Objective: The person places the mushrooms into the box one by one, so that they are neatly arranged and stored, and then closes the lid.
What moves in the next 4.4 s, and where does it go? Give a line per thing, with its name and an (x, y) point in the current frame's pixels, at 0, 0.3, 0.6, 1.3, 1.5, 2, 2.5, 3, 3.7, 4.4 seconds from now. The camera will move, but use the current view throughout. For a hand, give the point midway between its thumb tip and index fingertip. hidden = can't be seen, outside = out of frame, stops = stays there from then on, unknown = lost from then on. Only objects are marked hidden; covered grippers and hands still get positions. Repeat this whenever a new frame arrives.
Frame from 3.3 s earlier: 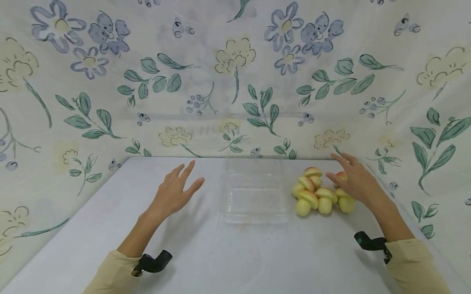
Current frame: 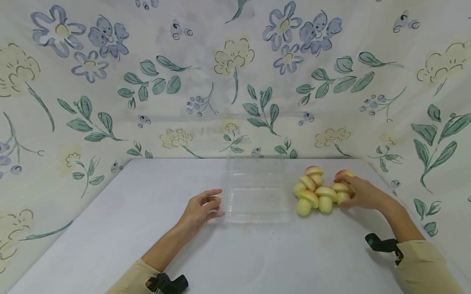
yellow toy mushroom with reddish cap: (342, 194) (341, 193) (341, 193) (341, 190) (342, 189) (343, 182) (338, 179) (333, 179) (319, 179) (296, 174)
right hand: (322, 192) (323, 193) (323, 194) (323, 190) (325, 188) (325, 182) (321, 179) (316, 179) (304, 179) (280, 175)

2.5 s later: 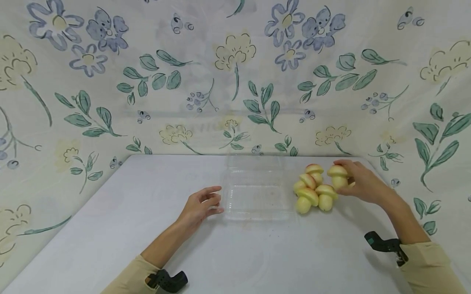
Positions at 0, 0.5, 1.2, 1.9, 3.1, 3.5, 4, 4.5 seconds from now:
yellow toy mushroom with reddish cap: (339, 177) (333, 177) (320, 178) (297, 172) (253, 179) (241, 185) (236, 188) (237, 188)
right hand: (322, 177) (317, 177) (304, 178) (280, 172) (238, 179) (227, 184) stops

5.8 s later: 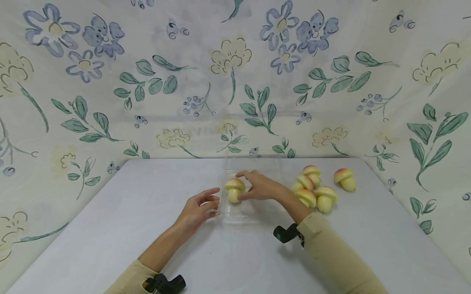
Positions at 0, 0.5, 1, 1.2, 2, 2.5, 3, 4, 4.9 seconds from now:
right hand: (225, 186) (237, 186) (256, 185) (266, 184) (300, 186) (306, 188) (306, 195) (310, 198) (311, 197)

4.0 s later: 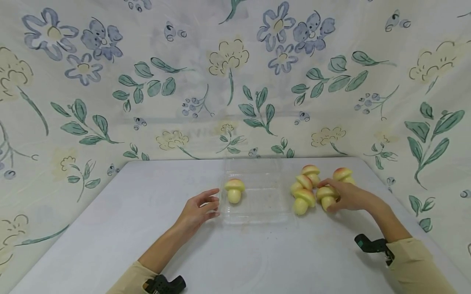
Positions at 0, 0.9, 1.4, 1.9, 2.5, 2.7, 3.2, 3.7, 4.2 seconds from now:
yellow toy mushroom with reddish cap: (327, 198) (329, 197) (329, 190) (326, 186) (317, 187) (313, 188) (299, 185) (281, 178) (263, 182)
right hand: (309, 198) (310, 196) (311, 191) (309, 186) (299, 187) (296, 188) (283, 184) (264, 179) (246, 182)

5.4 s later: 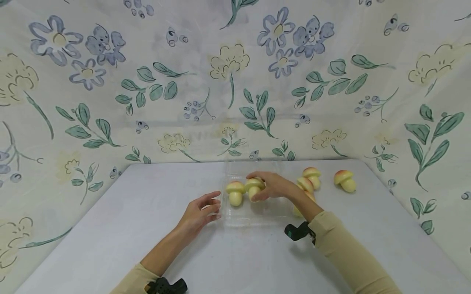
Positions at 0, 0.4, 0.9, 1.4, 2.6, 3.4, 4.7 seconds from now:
right hand: (238, 188) (240, 188) (244, 187) (250, 185) (275, 188) (287, 192) (297, 202)

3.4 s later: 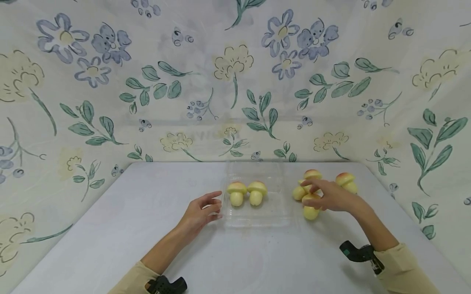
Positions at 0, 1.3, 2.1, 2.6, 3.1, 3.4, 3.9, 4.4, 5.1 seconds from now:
yellow toy mushroom with reddish cap: (311, 207) (316, 205) (318, 204) (318, 201) (317, 196) (317, 194) (312, 192) (308, 188) (291, 186)
right hand: (289, 193) (299, 204) (301, 201) (301, 200) (299, 195) (298, 192) (293, 192) (290, 189) (273, 187)

